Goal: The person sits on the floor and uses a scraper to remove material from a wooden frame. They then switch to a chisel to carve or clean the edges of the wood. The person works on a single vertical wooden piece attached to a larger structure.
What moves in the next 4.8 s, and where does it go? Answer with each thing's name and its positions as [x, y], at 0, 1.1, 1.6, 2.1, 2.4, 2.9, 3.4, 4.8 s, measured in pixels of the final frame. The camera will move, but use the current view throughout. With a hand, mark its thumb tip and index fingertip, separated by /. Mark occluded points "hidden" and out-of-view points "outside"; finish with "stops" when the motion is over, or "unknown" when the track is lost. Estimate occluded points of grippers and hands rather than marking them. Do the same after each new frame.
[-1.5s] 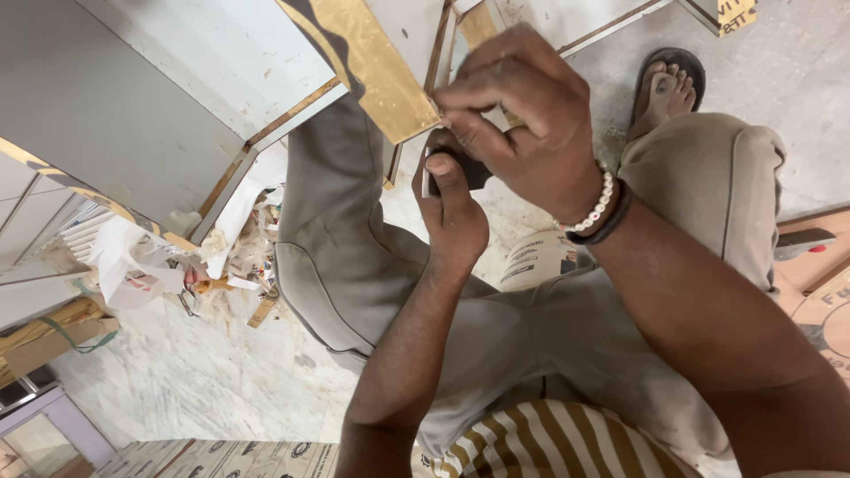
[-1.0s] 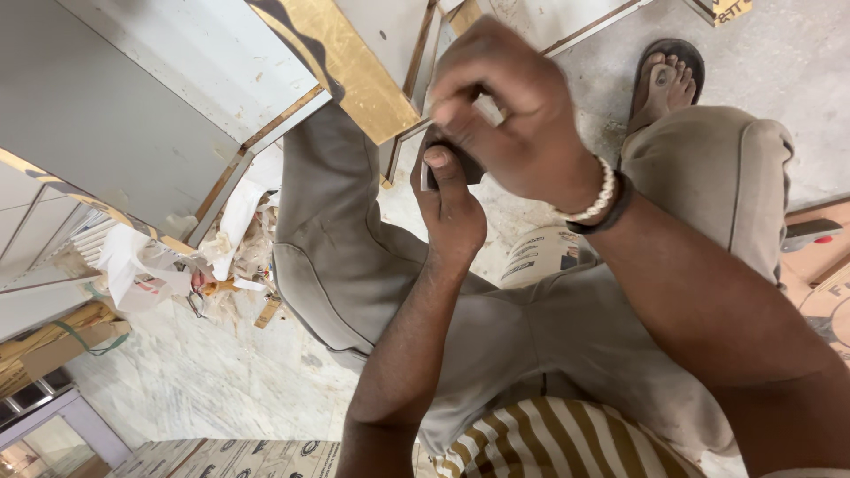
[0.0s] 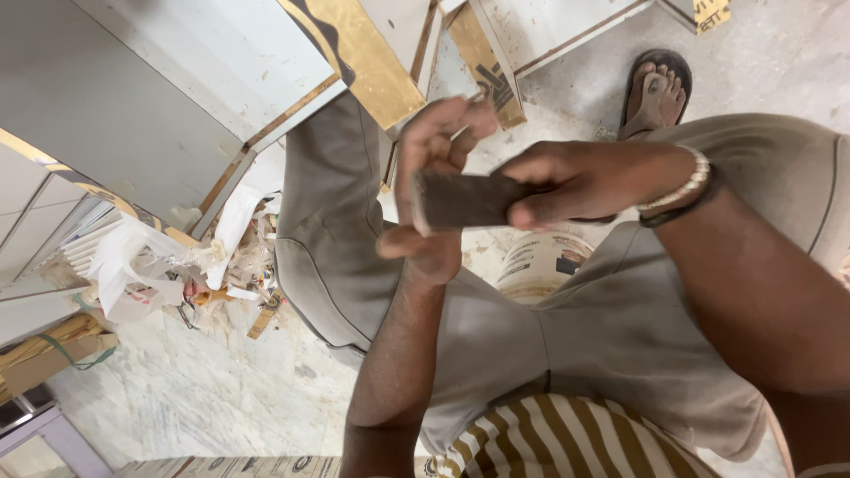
wide chisel with brown wooden handle: [521, 200] [537, 72] [484, 239] [472, 260] [494, 222] [493, 202] [489, 200] [498, 194]
left hand: [391, 217]/[451, 137] [435, 80]/[362, 79] [511, 380]/[478, 294] outside/[512, 435] [643, 466]/[585, 441] [630, 413]/[602, 433] [631, 385]/[598, 394] [668, 389]/[643, 396]
right hand: [521, 219]/[523, 224] [549, 24]/[526, 79] [492, 148]/[465, 174] [477, 153]/[437, 179] [477, 131]/[435, 165] [483, 124]/[444, 171] [475, 126]/[452, 174] [474, 112]/[460, 156]

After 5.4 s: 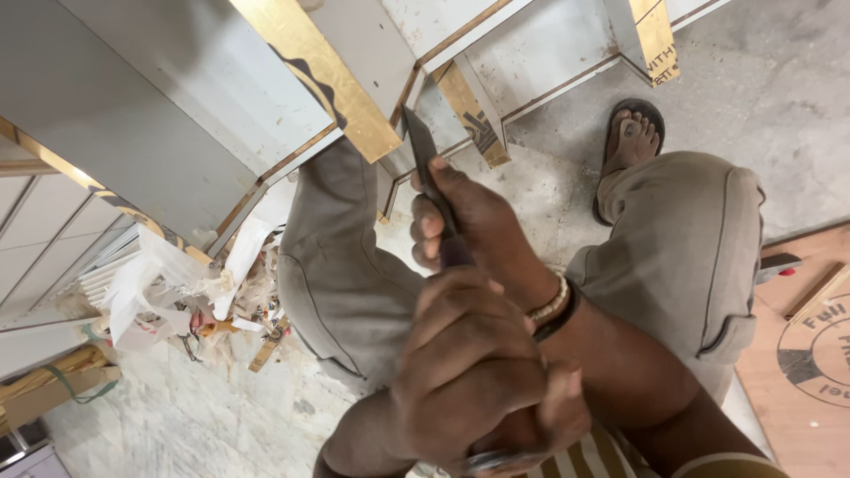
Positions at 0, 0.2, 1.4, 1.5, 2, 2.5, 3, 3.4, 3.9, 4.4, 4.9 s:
wide chisel with brown wooden handle: [448, 223] [436, 215] [411, 283] [404, 286] [441, 237] [457, 242] [463, 227] [463, 240] [456, 217] [451, 232] [452, 252]
left hand: [568, 369]/[541, 393] [552, 360]/[521, 378] outside outside [540, 458]/[517, 411] [595, 454]/[556, 409] [605, 432]/[567, 401] [607, 441]/[570, 410] [616, 400]/[579, 382] [646, 426]/[605, 402] [649, 438]/[613, 410]
right hand: [442, 162]/[418, 189] [434, 151]/[414, 193] [380, 358]/[430, 300] [362, 351]/[421, 296] [380, 303]/[450, 275] [400, 288]/[470, 272] [411, 284]/[472, 266] [421, 287]/[473, 266] [409, 272]/[476, 254] [410, 311]/[469, 273] [425, 299]/[453, 257]

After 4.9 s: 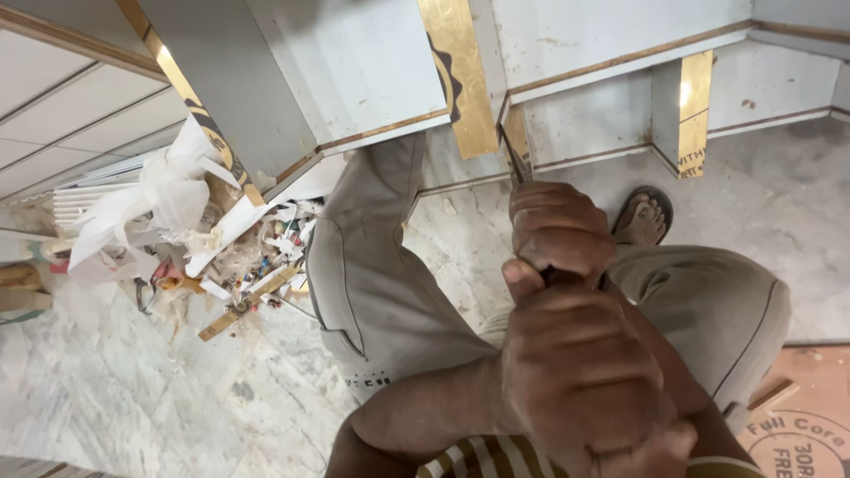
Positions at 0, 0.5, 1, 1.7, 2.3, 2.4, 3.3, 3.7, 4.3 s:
wide chisel with brown wooden handle: [546, 236] [542, 236] [540, 233] [683, 159] [708, 159] [711, 160] [549, 253] [525, 255] [539, 175]
left hand: [684, 407]/[641, 399] [668, 375]/[632, 386] [656, 356]/[630, 387] [520, 120]/[504, 129] [487, 126]/[445, 132] [486, 128]/[446, 135] [518, 205]/[564, 221] [535, 207]/[532, 196] [554, 141]/[563, 144]
right hand: [512, 266]/[535, 246] [503, 272]/[531, 268] [504, 238]/[529, 234] [678, 128]/[686, 141] [729, 123]/[716, 137] [731, 124]/[718, 136] [510, 272]/[517, 264] [558, 272]/[557, 244] [535, 170]/[523, 170]

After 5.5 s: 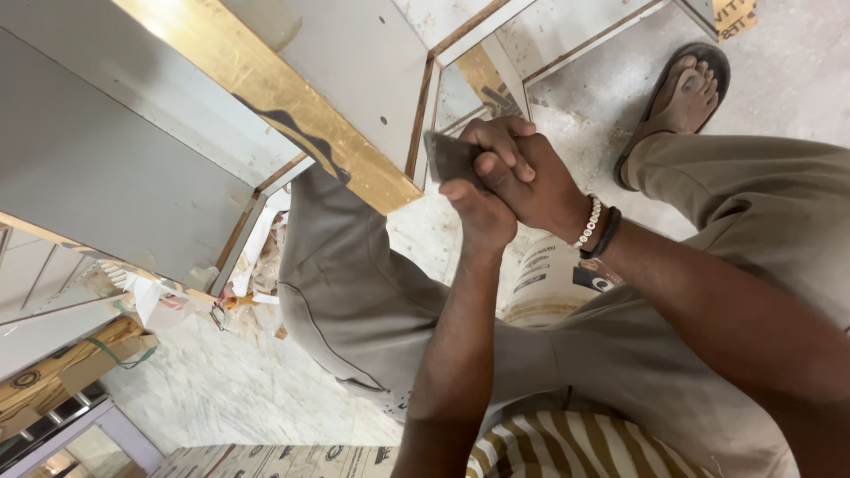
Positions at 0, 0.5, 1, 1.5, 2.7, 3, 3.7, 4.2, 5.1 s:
wide chisel with brown wooden handle: [489, 167] [486, 155] [487, 164] [483, 169] [479, 181] [476, 179] [476, 164] [525, 145] [537, 144]
left hand: [440, 202]/[507, 165] [441, 194]/[503, 164] [441, 195]/[505, 167] [439, 200]/[502, 167] [436, 206]/[497, 176] [437, 214]/[496, 181] [436, 195]/[498, 158] [438, 192]/[384, 191] [430, 177]/[378, 161]
right hand: [481, 169]/[469, 146] [479, 159]/[466, 140] [480, 163]/[472, 148] [477, 165]/[467, 145] [475, 171]/[465, 155] [472, 174]/[462, 157] [472, 158]/[464, 143] [550, 100]/[533, 163] [562, 96]/[542, 164]

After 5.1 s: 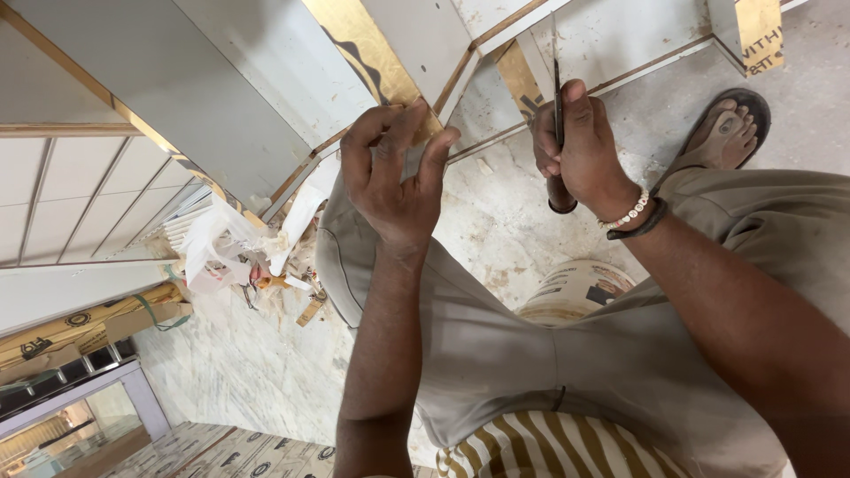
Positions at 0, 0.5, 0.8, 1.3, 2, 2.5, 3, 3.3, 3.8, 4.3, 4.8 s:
wide chisel with brown wooden handle: [559, 130] [559, 134] [556, 131] [569, 131] [644, 137] [684, 185] [582, 208] [636, 248] [626, 248] [585, 240] [555, 235]
left hand: [461, 135]/[420, 110] [459, 131]/[426, 114] [470, 133]/[432, 115] [454, 134]/[442, 140] [493, 179]/[473, 171] [515, 186]/[508, 181] [539, 316]/[540, 268] [549, 326]/[546, 273] [535, 316]/[543, 279] [462, 312]/[515, 273] [505, 450]/[499, 325]
right hand: [584, 85]/[562, 153] [580, 87]/[563, 153] [580, 84]/[561, 152] [600, 70]/[575, 142] [669, 67]/[646, 120] [757, 115]/[701, 157] [525, 134]/[497, 78] [445, 128]/[440, 84] [497, 126]/[485, 102] [631, 165]/[566, 178] [582, 161]/[550, 183]

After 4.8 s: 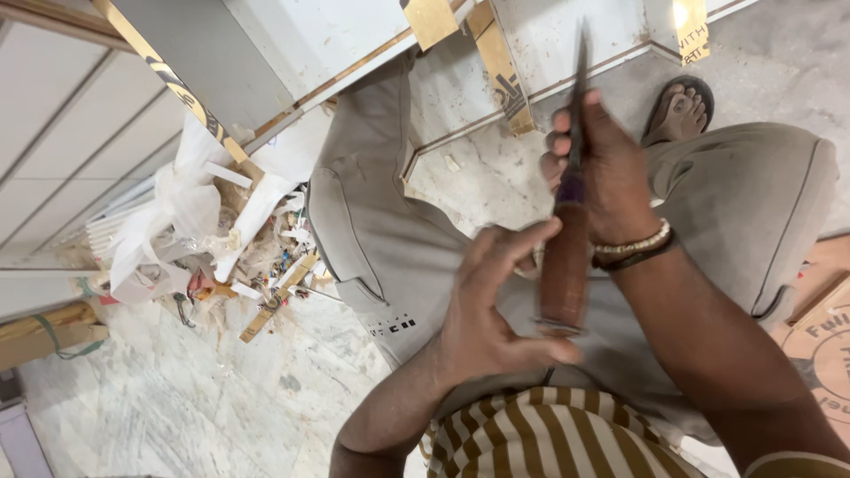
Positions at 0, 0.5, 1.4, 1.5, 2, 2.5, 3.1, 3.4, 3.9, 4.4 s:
wide chisel with brown wooden handle: [574, 166] [559, 130] [554, 48] [547, 55] [563, 66] [545, 26] [546, 34] [553, 45] [547, 25] [538, 29]
left hand: [565, 339]/[544, 222] [638, 285]/[594, 273] [615, 232]/[602, 226] [605, 237]/[597, 247] outside/[782, 213] [763, 211]/[692, 205] [745, 201]/[672, 210] [721, 198]/[654, 214] [725, 186]/[650, 204] [684, 188]/[628, 205]
right hand: [604, 86]/[572, 110] [548, 91]/[536, 88] [493, 102]/[547, 100] [496, 116]/[548, 106] [541, 103]/[574, 108] [511, 67]/[555, 93] [522, 80]/[552, 97] [519, 94]/[545, 107] [509, 82]/[539, 94] [503, 98]/[520, 85]

